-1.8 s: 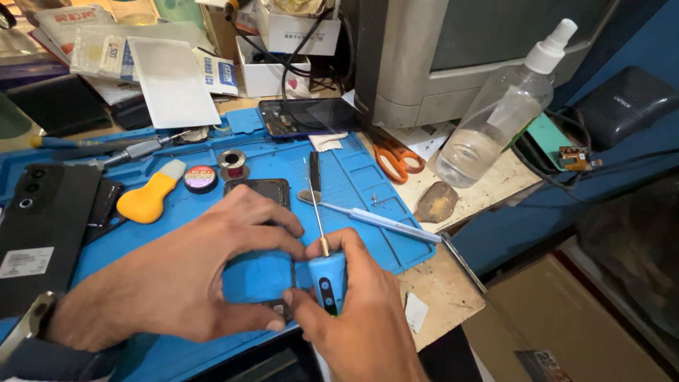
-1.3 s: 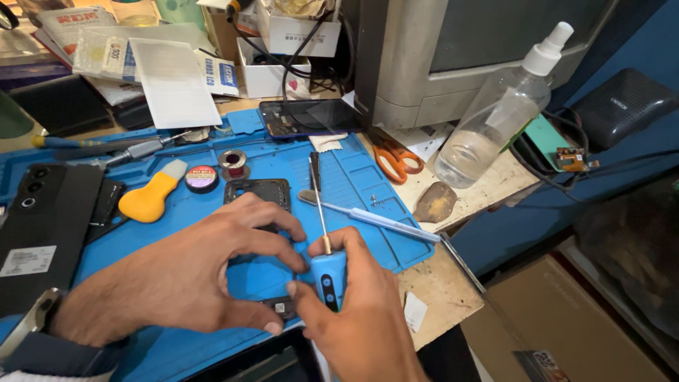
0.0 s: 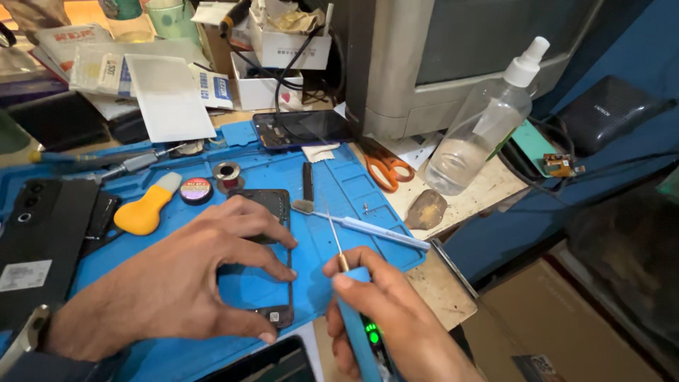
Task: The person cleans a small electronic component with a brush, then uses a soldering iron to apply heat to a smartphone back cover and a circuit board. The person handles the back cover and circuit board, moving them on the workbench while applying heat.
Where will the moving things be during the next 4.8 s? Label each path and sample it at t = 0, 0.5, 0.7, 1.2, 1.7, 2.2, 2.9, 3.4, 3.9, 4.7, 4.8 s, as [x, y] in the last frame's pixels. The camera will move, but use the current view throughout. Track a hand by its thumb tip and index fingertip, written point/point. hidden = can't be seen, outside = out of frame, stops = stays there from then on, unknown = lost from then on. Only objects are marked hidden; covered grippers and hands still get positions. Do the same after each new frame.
blue electric tool with thin metal tip: [353, 299] [356, 276] [356, 296] outside outside [354, 377] outside outside outside outside outside
left hand: [270, 341]/[286, 287] [273, 341]/[292, 263] [282, 340]/[294, 231] [281, 335]/[283, 226] [281, 333]/[282, 221] [272, 336]/[277, 226] [261, 329]/[274, 227] [268, 329]/[274, 226] stops
right hand: [342, 281]/[334, 284] [314, 293]/[336, 264] [352, 287]/[338, 279] outside/[349, 356] [372, 380]/[344, 320] [358, 375]/[330, 315] [355, 375]/[311, 324] [322, 372]/[304, 320] [312, 381]/[302, 331] outside/[302, 368] outside/[301, 370]

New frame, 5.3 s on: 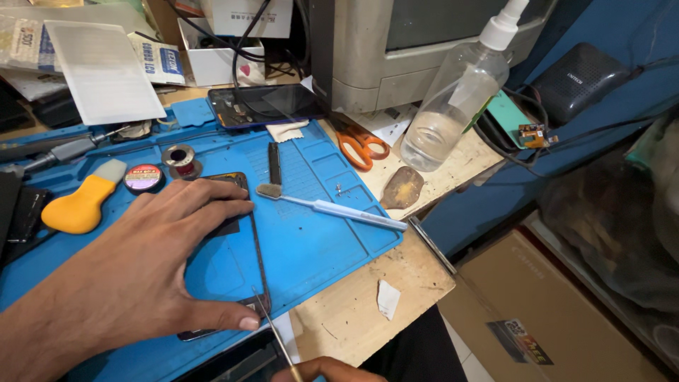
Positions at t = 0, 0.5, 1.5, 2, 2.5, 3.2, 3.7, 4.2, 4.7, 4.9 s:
blue electric tool with thin metal tip: [296, 375] [315, 372] [316, 349] [317, 340] [322, 359] [340, 363] [338, 347] [334, 325] stops
right hand: outside/[285, 372] [297, 380]/[291, 365] [325, 353]/[297, 346] [323, 335]/[308, 319] [314, 371]/[290, 343] [335, 370]/[320, 361] [332, 360]/[319, 355] [343, 332]/[333, 310] [340, 325]/[337, 310] [341, 326]/[336, 308]

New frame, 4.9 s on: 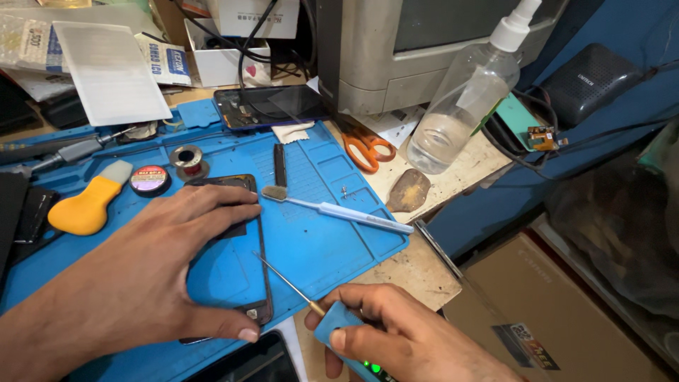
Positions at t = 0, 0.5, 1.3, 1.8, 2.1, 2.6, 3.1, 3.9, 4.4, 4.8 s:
blue electric tool with thin metal tip: [337, 325] [343, 337] [338, 317] [341, 321] [336, 307] [332, 296] [333, 309] [337, 308] [335, 318] [339, 336]
left hand: [248, 333]/[250, 215] [251, 331]/[254, 198] [251, 338]/[245, 170] [252, 328]/[256, 198] [248, 323]/[256, 204] [248, 315]/[256, 201] stops
right hand: [345, 330]/[340, 311] [348, 346]/[333, 316] [346, 324]/[339, 308] [345, 326]/[329, 309] [340, 311]/[324, 309] [329, 299]/[323, 317] [330, 309]/[324, 327] [328, 310]/[328, 329] [333, 321]/[328, 335] [335, 340]/[327, 347]

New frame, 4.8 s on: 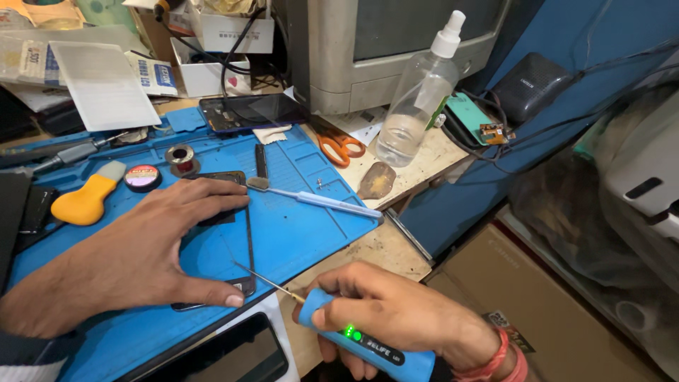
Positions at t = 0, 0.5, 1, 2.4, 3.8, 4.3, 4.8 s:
blue electric tool with thin metal tip: [320, 311] [319, 294] [318, 308] [318, 294] [313, 363] [301, 363] [294, 364]
left hand: [236, 300]/[237, 202] [237, 302]/[241, 201] [238, 302]/[239, 201] [235, 237]/[227, 223] [253, 284]/[262, 255] [254, 285]/[266, 270] [250, 286]/[261, 269]
right hand: [316, 312]/[310, 322] [315, 297]/[301, 306] [314, 309]/[308, 321] [324, 295]/[291, 301] [311, 361]/[291, 368] [316, 354]/[282, 367] [298, 356]/[273, 369]

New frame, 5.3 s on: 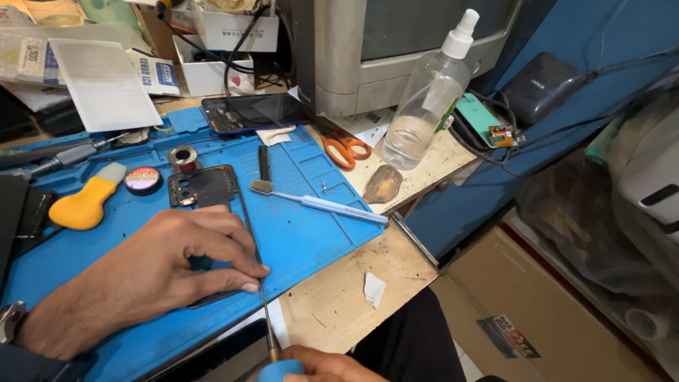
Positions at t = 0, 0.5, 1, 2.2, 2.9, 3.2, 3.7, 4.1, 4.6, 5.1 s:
blue electric tool with thin metal tip: [280, 374] [277, 375] [278, 375] [281, 368] [278, 364] [277, 362] [275, 356] [274, 345] [273, 336] [272, 335]
left hand: [250, 290]/[264, 275] [251, 292]/[262, 277] [252, 294]/[258, 280] [254, 292]/[267, 267] [253, 294]/[265, 273] [250, 295]/[261, 274] [252, 294]/[263, 256] [252, 290]/[256, 235] [251, 291]/[251, 194] [263, 289]/[253, 219]
right hand: [288, 372]/[275, 363] [281, 375]/[271, 369] [277, 380]/[270, 370] [289, 360]/[273, 363] [291, 358]/[266, 371] [290, 354]/[266, 366] [287, 340]/[265, 357] [290, 358]/[287, 331] [300, 321]/[289, 322] [290, 351]/[283, 318]

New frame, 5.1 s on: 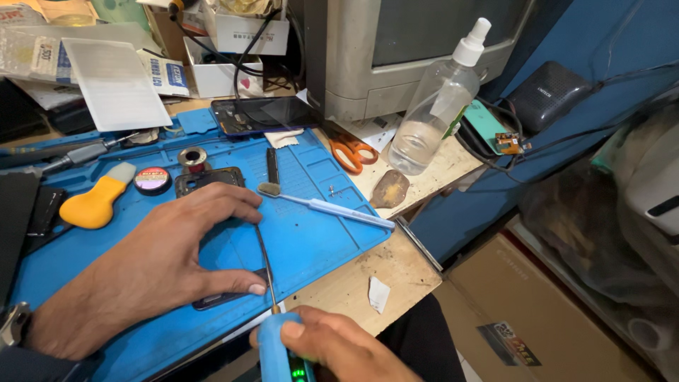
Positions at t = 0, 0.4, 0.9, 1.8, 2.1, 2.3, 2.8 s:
blue electric tool with thin metal tip: [276, 337] [277, 337] [293, 359] [307, 359] [310, 352] [312, 360] [340, 355]
left hand: [268, 292]/[259, 222] [262, 291]/[256, 225] [262, 294]/[257, 230] [258, 295]/[260, 244] [258, 293]/[260, 245] [257, 296]/[260, 248] [257, 294]/[264, 260]
right hand: [294, 355]/[287, 320] [300, 328]/[288, 316] [305, 343]/[280, 361] [311, 350]/[291, 360] [318, 344]/[291, 352] [328, 349]/[302, 358] [359, 351]/[318, 353]

